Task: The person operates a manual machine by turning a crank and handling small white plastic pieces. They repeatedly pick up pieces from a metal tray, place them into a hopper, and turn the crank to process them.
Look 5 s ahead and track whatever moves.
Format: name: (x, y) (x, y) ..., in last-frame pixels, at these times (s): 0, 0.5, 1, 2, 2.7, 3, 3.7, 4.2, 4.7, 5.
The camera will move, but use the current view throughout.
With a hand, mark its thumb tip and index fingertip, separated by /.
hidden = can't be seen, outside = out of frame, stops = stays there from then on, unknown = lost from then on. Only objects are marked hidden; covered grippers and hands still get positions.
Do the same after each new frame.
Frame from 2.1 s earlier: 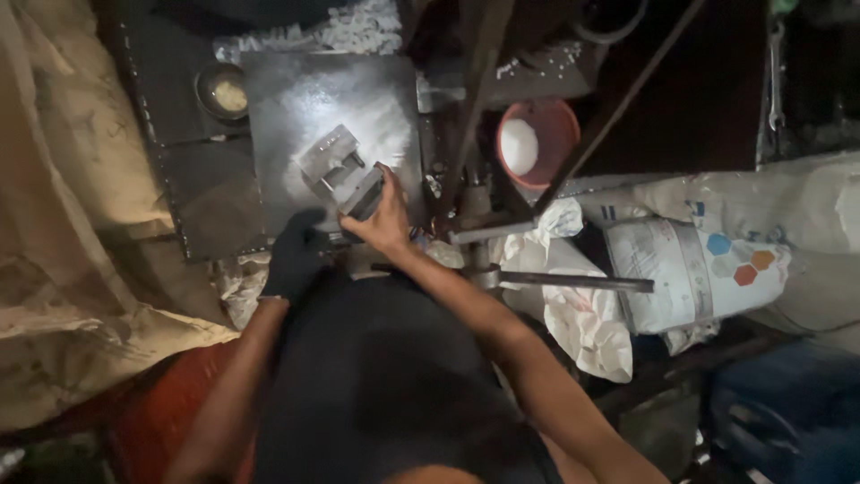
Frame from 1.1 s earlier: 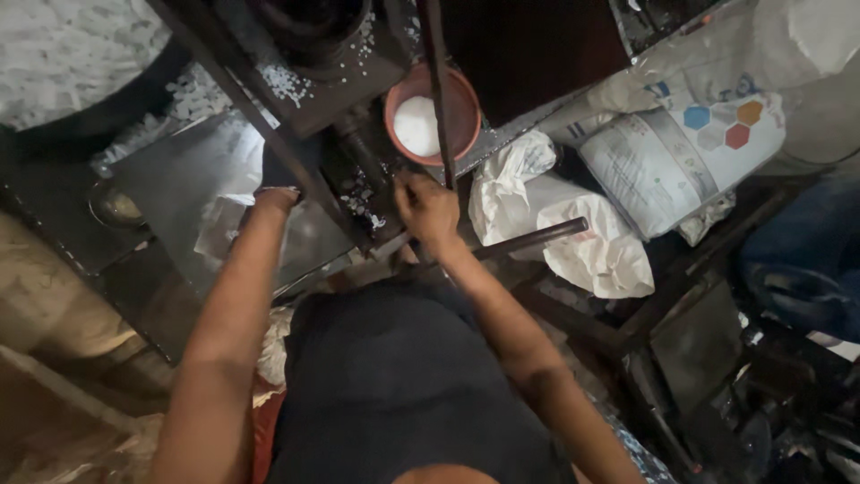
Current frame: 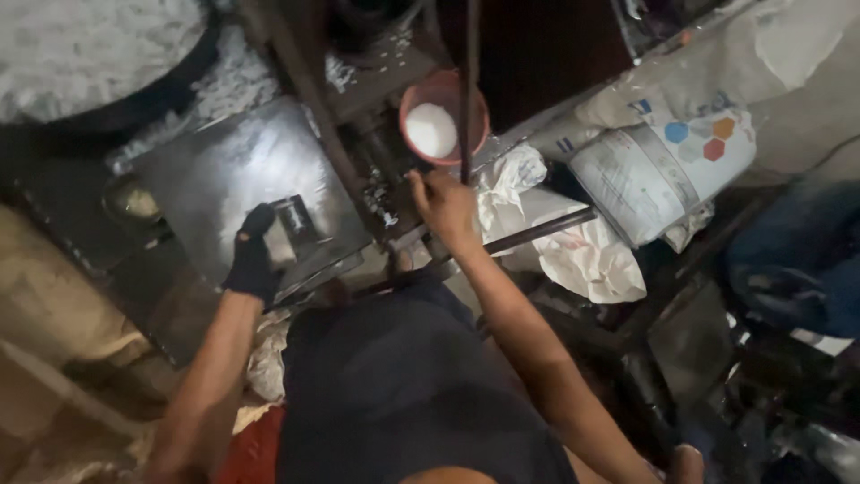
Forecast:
steel mold half with guide pins: (278, 238) (286, 224) (296, 208) (250, 204) (248, 210) (248, 208) (250, 224) (262, 215) stops
steel mold half block: (300, 219) (319, 200) (314, 202) (272, 208) (276, 215) (276, 208) (269, 225) hidden hidden hidden
white molded plastic piece: hidden hidden hidden (294, 222) (243, 145) (170, 51) hidden hidden hidden hidden
left hand: (268, 210)/(280, 202) (328, 224)/(302, 176) (303, 233)/(288, 180) (233, 196)/(234, 193) (273, 254)/(227, 223) (284, 255)/(225, 220) (278, 228)/(246, 220) (298, 247)/(292, 255) (339, 133)/(322, 99) (335, 151)/(320, 133)
right hand: (412, 176)/(428, 191) (416, 170)/(430, 186) (425, 175)/(429, 165) (306, 226)/(304, 231) (245, 127)/(238, 134) (155, 24)/(154, 24) (260, 198)/(246, 195) (318, 244)/(307, 232) (419, 170)/(425, 164) (416, 173)/(421, 166)

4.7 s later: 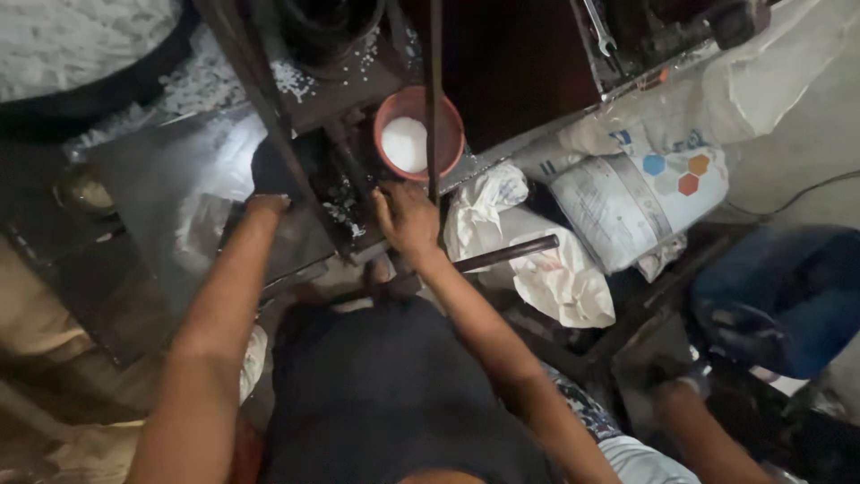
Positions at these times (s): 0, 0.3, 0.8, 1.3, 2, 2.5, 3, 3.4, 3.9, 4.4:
steel mold half with guide pins: (211, 225) (211, 225) (211, 225) (234, 220) (225, 212) (267, 126) (275, 104) (287, 115) (300, 127) (300, 127)
steel mold half block: hidden hidden (261, 236) (274, 229) (241, 217) (281, 129) (285, 104) hidden hidden hidden
metal crank bar: (419, 274) (419, 274) (419, 274) (419, 274) (419, 274) (419, 274) (419, 274) (419, 274) (403, 278) (399, 272)
left hand: (305, 148)/(290, 112) (297, 166)/(284, 146) (255, 271)/(235, 257) (220, 188)/(223, 205) (255, 243)/(210, 222) (284, 159)/(255, 119) (285, 127)/(274, 117) (294, 113)/(287, 99) (251, 232)/(258, 238) (289, 310)/(280, 301)
right hand: (377, 195)/(384, 189) (373, 198)/(379, 191) (277, 242)/(286, 195) (268, 229)/(289, 201) (330, 247)/(325, 239) (379, 189)/(384, 185) (378, 188)/(383, 188) (376, 184)/(379, 182) (449, 268)/(453, 252) (406, 265)/(405, 268)

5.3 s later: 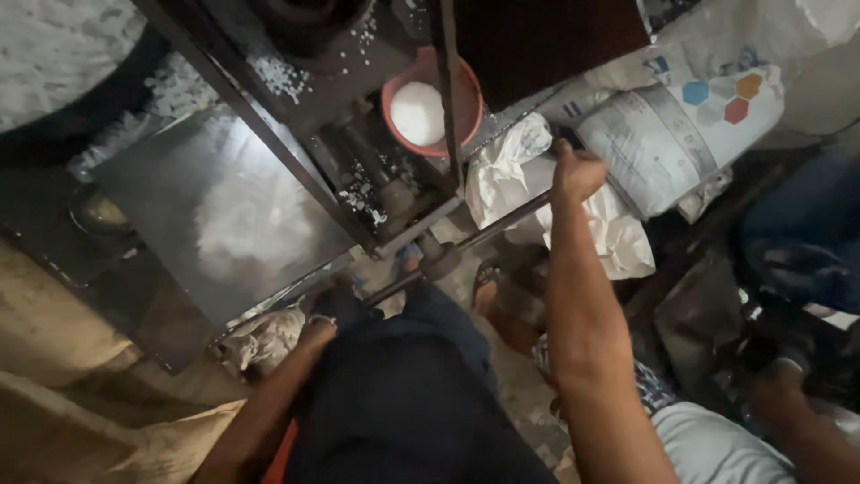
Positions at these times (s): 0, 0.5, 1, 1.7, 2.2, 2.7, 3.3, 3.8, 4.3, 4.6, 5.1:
metal crank bar: (438, 258) (443, 246) (457, 263) (457, 263) (457, 263) (457, 263) (457, 263) (457, 263) (457, 263) (448, 249) (454, 250)
left hand: (381, 314)/(354, 279) (363, 282)/(358, 257) (375, 185)/(384, 190) (369, 193)/(382, 192) (371, 194)/(385, 196) (368, 193)/(382, 195) (367, 194)/(375, 200) (368, 186)/(376, 189) (380, 282)/(359, 270) (375, 313)/(363, 310) (371, 304)/(363, 304)
right hand: (564, 145)/(572, 160) (552, 121)/(559, 130) outside outside outside outside outside outside outside (764, 19)/outside (583, 132)/(580, 150)

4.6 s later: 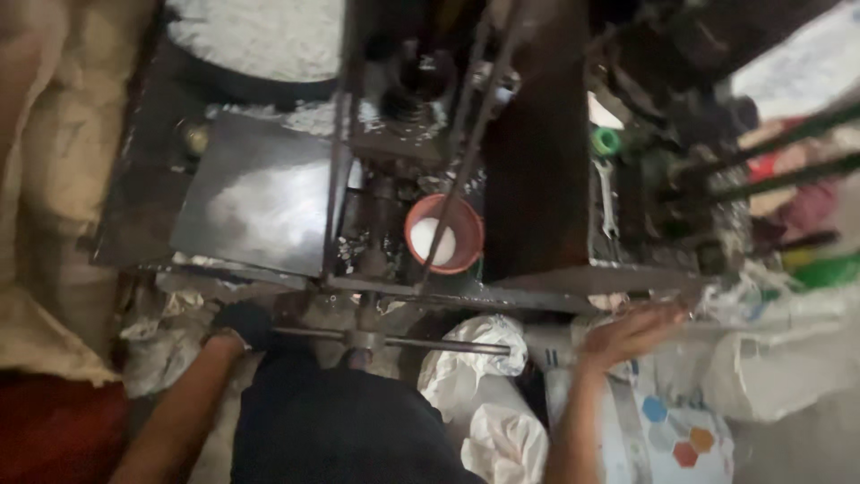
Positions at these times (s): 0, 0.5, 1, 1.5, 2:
metal crank bar: (364, 339) (368, 345) (371, 341) (351, 335) (340, 306)
left hand: (268, 335)/(263, 329) (273, 326)/(268, 322) (288, 334)/(285, 327) (283, 293)/(295, 293) (254, 237)/(257, 245)
right hand: (649, 313)/(681, 309) (522, 339)/(511, 348) (535, 350)/(510, 363) (203, 316)/(206, 312) (305, 244)/(296, 253)

